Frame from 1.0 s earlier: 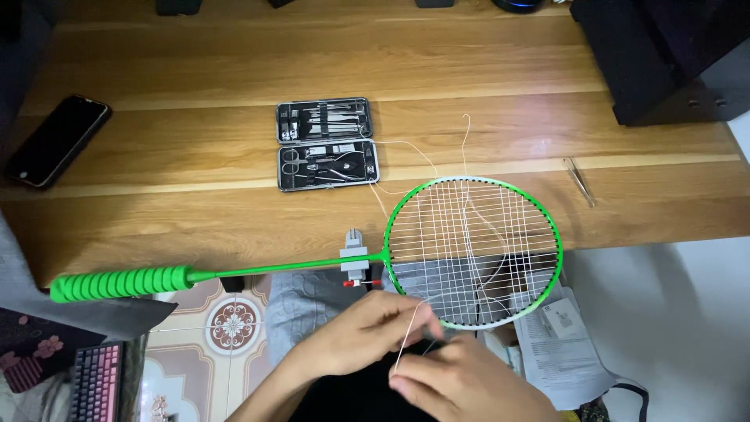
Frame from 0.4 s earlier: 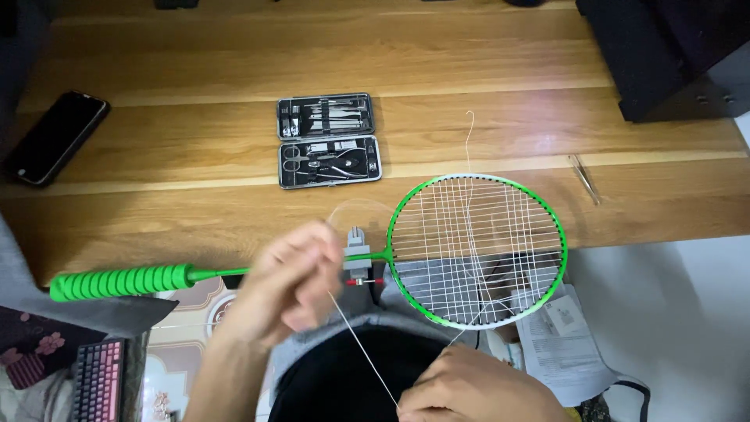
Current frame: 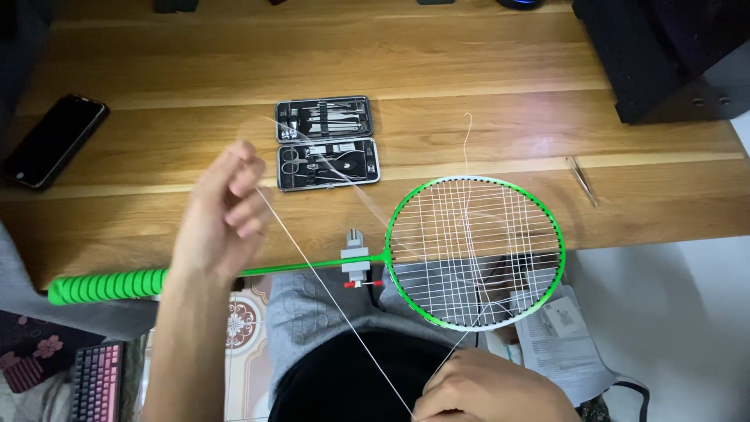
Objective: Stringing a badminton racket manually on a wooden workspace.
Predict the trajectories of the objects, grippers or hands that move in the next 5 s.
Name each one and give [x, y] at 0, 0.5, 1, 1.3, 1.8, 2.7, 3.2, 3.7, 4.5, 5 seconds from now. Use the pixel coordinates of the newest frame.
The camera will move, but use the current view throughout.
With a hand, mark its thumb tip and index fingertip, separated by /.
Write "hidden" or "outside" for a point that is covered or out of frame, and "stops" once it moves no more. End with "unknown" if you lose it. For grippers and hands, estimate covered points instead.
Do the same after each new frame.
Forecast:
white racket string: [314, 272] [253, 243] [299, 346] [384, 301] [405, 271] [395, 288] [399, 291] [403, 295] [412, 309] [426, 347]
left hand: [237, 150]/[248, 160] [106, 110]/[107, 117] [211, 156]/[219, 147] [311, 227]/[308, 210] [412, 315]/[419, 293] [394, 296]/[393, 291] [397, 299]/[396, 294] [400, 302]/[399, 296] [415, 307]/[412, 318] [429, 346]/[430, 351]
right hand: outside/[449, 421] [431, 418]/[436, 418] [416, 387]/[411, 385] [428, 342]/[423, 334] [425, 346]/[414, 302] [500, 304]/[504, 294] [495, 306]/[497, 296] [494, 306]/[499, 299] [435, 351]/[425, 326] [403, 407]/[382, 381]

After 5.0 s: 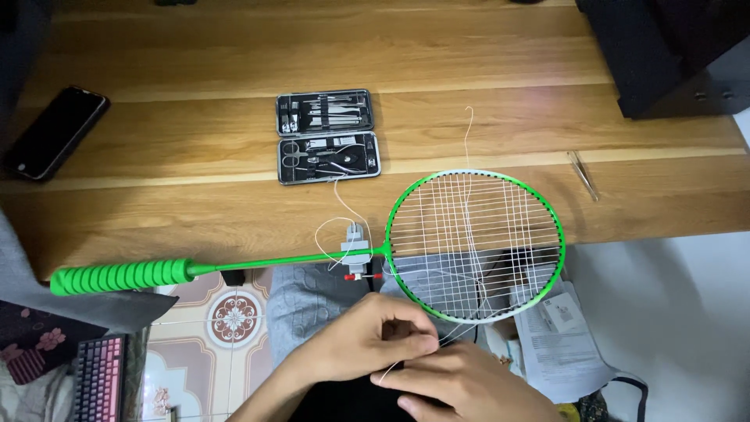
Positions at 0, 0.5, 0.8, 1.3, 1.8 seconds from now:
white racket string: [428, 343] [363, 327] [350, 294] [357, 316] [404, 370]
left hand: [431, 343]/[432, 347] [332, 292]/[345, 310] [289, 263]/[297, 277] [270, 332]/[280, 341] outside
right hand: [405, 403]/[384, 377] [414, 394]/[398, 383] [425, 360]/[413, 343] [453, 311]/[457, 298] [487, 309]/[486, 302]

